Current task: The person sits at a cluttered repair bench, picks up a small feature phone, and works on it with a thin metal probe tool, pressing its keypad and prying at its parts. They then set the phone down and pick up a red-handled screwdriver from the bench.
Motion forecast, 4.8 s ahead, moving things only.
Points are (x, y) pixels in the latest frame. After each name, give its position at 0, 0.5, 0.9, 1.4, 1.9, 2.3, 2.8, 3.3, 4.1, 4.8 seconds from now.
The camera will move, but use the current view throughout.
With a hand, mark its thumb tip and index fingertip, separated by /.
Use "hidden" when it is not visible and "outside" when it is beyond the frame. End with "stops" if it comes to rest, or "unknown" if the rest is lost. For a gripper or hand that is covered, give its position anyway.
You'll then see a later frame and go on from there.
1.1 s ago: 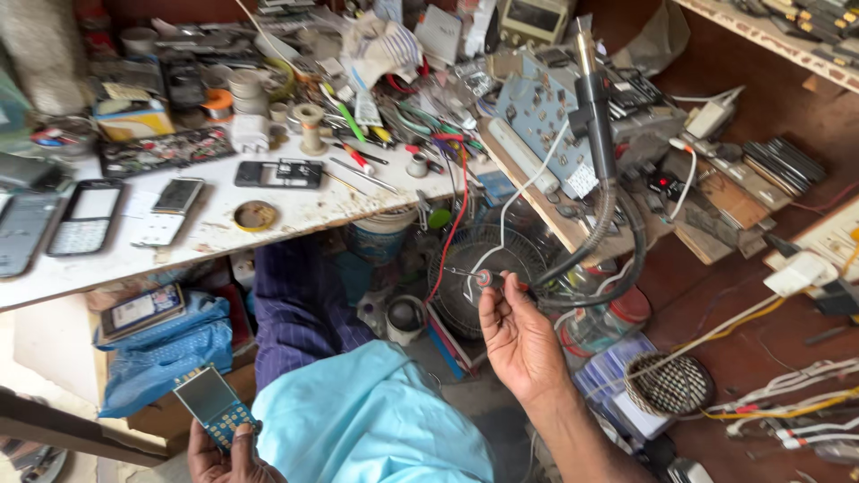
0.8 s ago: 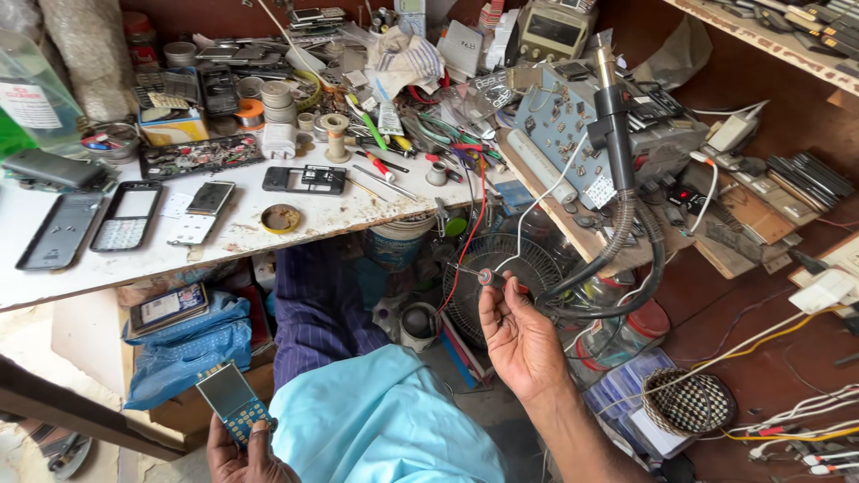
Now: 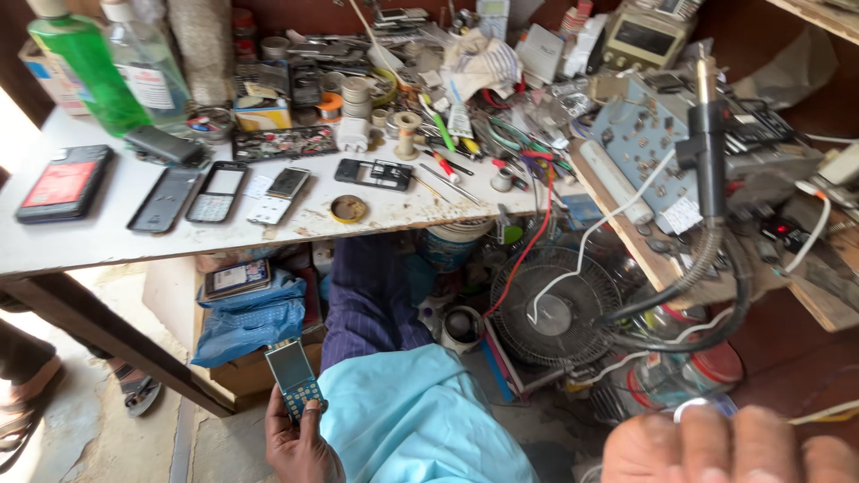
feature phone board with screen and blue keypad: (295, 380) (303, 377) (323, 369) (319, 370) (319, 371) (320, 372) (327, 373) stops
red-handled soldering iron: hidden hidden (515, 277) (494, 270) (498, 276) (503, 277) (472, 227) (414, 204) (399, 201) (470, 188)
left hand: (312, 401)/(281, 383) (320, 397)/(290, 378) (338, 392)/(310, 372) (335, 393)/(306, 374) (336, 393)/(307, 375) (338, 393)/(307, 374) (340, 394)/(312, 373) (344, 395)/(316, 376) stops
right hand: (816, 477)/outside (628, 421)/(655, 435) (543, 281)/(532, 276) (513, 274)/(505, 273) (511, 284)/(520, 274) (516, 286)/(522, 274) (468, 233)/(472, 217) (405, 211)/(411, 196) (392, 208)/(395, 192) (490, 182)/(487, 182)

